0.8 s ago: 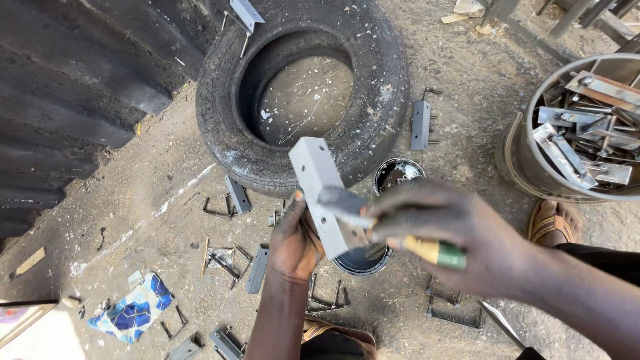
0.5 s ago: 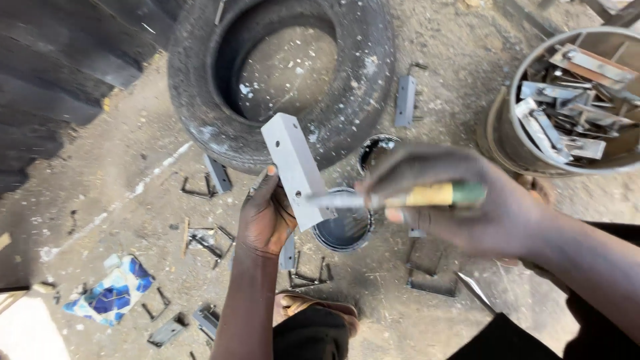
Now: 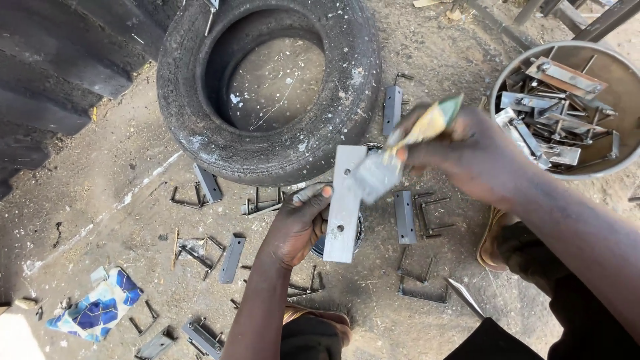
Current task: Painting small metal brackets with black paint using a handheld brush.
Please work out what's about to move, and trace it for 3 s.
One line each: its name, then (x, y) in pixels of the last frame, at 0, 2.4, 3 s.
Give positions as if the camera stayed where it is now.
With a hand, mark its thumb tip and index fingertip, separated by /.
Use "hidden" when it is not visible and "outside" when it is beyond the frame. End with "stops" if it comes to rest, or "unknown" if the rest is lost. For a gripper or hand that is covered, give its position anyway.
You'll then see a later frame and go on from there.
grey metal angle bracket: (345, 204) (413, 291) (413, 291)
paintbrush with yellow and green handle: (405, 148) (467, 110) (409, 132)
left hand: (330, 193)/(339, 193) (387, 280)/(379, 284) (280, 246)/(286, 263)
right hand: (405, 151)/(395, 148) (478, 115)/(476, 95) (408, 140)/(406, 123)

